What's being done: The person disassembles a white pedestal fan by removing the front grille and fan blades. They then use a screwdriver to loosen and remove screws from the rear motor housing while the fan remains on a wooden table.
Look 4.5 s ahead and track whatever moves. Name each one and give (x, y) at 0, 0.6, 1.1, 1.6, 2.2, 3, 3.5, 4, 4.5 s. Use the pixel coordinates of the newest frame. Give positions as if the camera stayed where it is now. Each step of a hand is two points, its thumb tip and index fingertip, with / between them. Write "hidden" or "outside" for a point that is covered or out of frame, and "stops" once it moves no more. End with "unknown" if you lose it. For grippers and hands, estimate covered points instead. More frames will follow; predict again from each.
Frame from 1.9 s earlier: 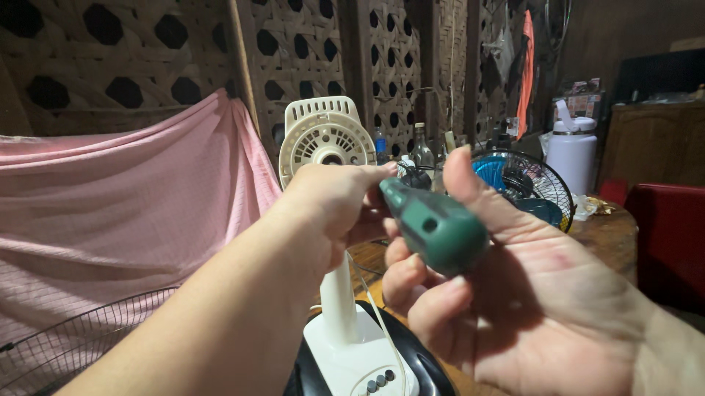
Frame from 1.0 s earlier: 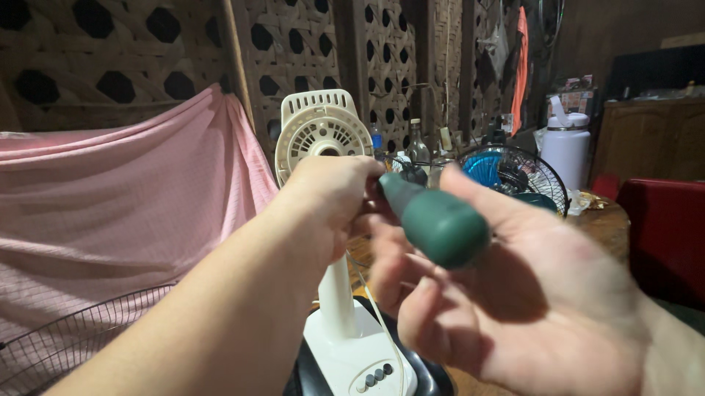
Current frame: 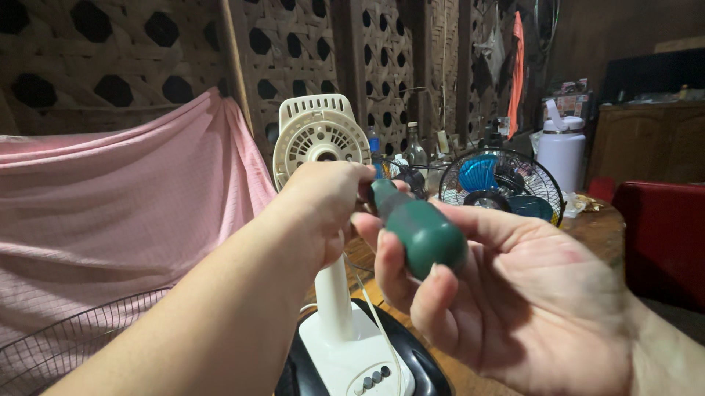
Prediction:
green-handled screwdriver: (401, 213) (395, 217) (400, 221) (410, 240) (394, 229) (386, 229) (379, 229) (375, 234) (384, 241)
left hand: (371, 162)/(386, 180) (372, 168)/(366, 189) (373, 165)/(369, 184) (374, 173)/(371, 195) (367, 171)/(380, 189) (357, 170)/(362, 191) (361, 168)/(373, 186) (359, 168)/(371, 185) (364, 172)/(362, 192)
right hand: (442, 198)/(381, 231) (437, 170)/(375, 233) (432, 174)/(364, 233) (438, 187)/(377, 247) (425, 206)/(379, 225) (436, 216)/(369, 241) (424, 212)/(360, 245) (411, 220)/(365, 243) (409, 210)/(349, 261)

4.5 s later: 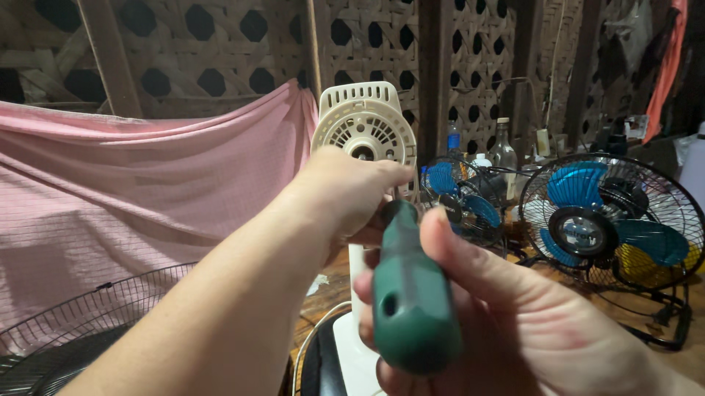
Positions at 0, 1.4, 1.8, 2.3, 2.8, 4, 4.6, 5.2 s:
green-handled screwdriver: (405, 251) (387, 240) (375, 216) (388, 239) (381, 287) (390, 364) (401, 387) outside
left hand: (405, 173)/(403, 193) (400, 170)/(386, 185) (393, 160)/(390, 179) (391, 171)/(386, 187) (391, 199)/(396, 218) (347, 198)/(352, 196) (329, 212)/(338, 221) outside
right hand: (438, 221)/(366, 267) (426, 206)/(360, 233) (415, 200)/(361, 228) (418, 201)/(353, 245) (416, 269)/(375, 286) outside outside outside

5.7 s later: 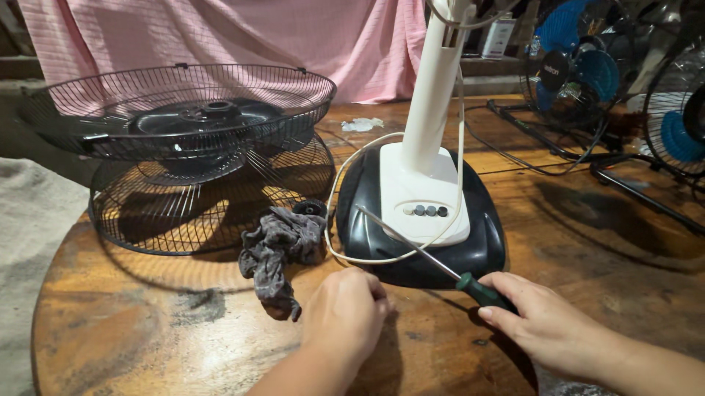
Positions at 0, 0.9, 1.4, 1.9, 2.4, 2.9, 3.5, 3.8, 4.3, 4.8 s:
green-handled screwdriver: (452, 275) (453, 278) (460, 237) (472, 104) (477, 15) outside outside outside outside outside
left hand: (389, 304)/(381, 296) (349, 288)/(358, 277) (371, 202)/(367, 198) (493, 4)/(489, 24) outside outside outside outside outside outside
right hand: (476, 312)/(477, 298) (481, 312)/(479, 292) (473, 282)/(467, 267) (490, 124)/(445, 140) (522, 1)/(442, 26) outside outside outside outside outside

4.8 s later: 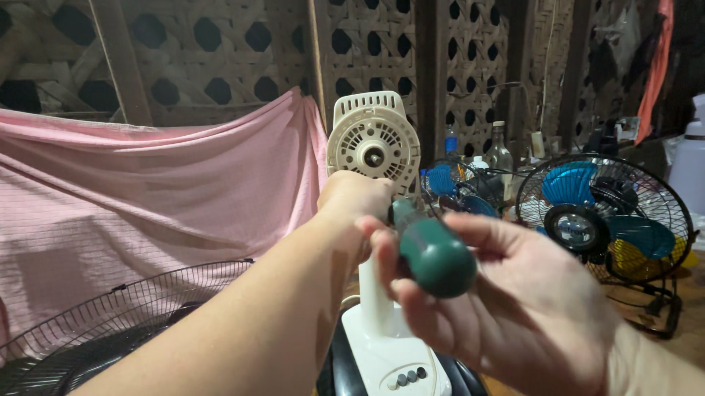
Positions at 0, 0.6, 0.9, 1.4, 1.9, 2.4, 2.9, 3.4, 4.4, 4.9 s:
green-handled screwdriver: (420, 235) (410, 237) (401, 234) (404, 238) (396, 244) (390, 262) (393, 267) (360, 259) (395, 258) (404, 265)
left hand: (389, 179)/(383, 198) (395, 183)/(391, 202) (397, 186)/(389, 199) (399, 187)/(390, 200) (396, 193)/(390, 208) (394, 203)/(384, 216) (376, 207)/(334, 269) (348, 244)/(384, 291) (395, 200)/(390, 215) (399, 206)/(398, 214)
right hand: (444, 218)/(380, 229) (438, 214)/(380, 234) (423, 181)/(375, 233) (419, 191)/(369, 232) (418, 218)/(363, 240) (402, 234)/(360, 262) (415, 217)/(381, 247) (383, 235)/(350, 273) (414, 231)/(371, 265) (410, 228)/(374, 261)

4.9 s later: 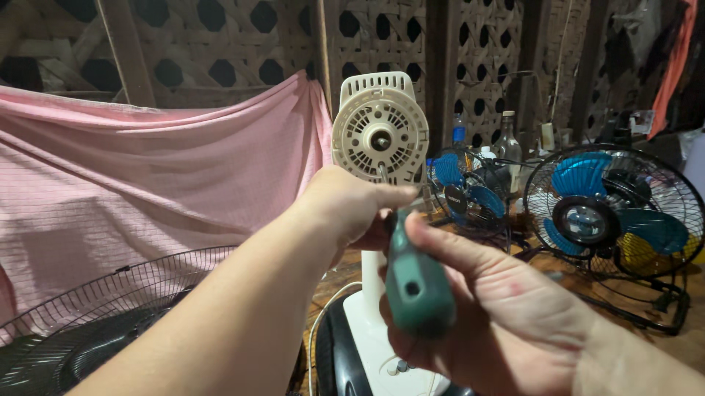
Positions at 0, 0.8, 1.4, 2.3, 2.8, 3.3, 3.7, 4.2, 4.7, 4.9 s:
green-handled screwdriver: (409, 251) (408, 256) (404, 281) outside outside outside outside outside (313, 299) (308, 260)
small metal screw: (381, 167) (378, 165) (382, 173) hidden hidden hidden outside outside hidden hidden
left hand: (404, 192)/(402, 201) (395, 185)/(395, 198) (394, 203)/(397, 226) (347, 314)/(359, 316) outside outside outside (326, 389)/outside (334, 211)/(335, 232) (340, 188)/(334, 209)
right hand: (416, 213)/(377, 246) (425, 223)/(379, 254) (424, 267)/(371, 292) outside outside outside outside outside (329, 284)/(282, 310) (320, 240)/(273, 265)

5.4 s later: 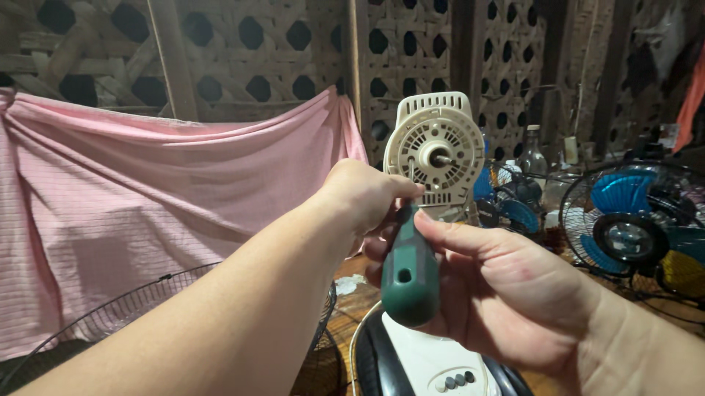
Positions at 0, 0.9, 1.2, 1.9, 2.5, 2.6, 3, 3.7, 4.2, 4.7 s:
green-handled screwdriver: (410, 242) (424, 204) (414, 196) (427, 197) (450, 190) (451, 192) (429, 216) (427, 227) (442, 194) (411, 189)
left hand: (419, 184)/(411, 205) (421, 166)/(410, 179) (415, 160)/(411, 176) (424, 163)/(425, 174) (427, 165)/(426, 176) (427, 162)/(426, 176) (427, 169)/(419, 186) (425, 169)/(430, 185) (412, 156)/(423, 172) (419, 165)/(424, 185)
right hand: (425, 213)/(379, 241) (452, 197)/(394, 204) (446, 189)/(393, 182) (446, 186)/(402, 179) (475, 174)/(406, 174) (473, 165)/(421, 180) (461, 187)/(408, 217) (455, 192)/(404, 222) (471, 148)/(417, 170) (446, 145)/(416, 184)

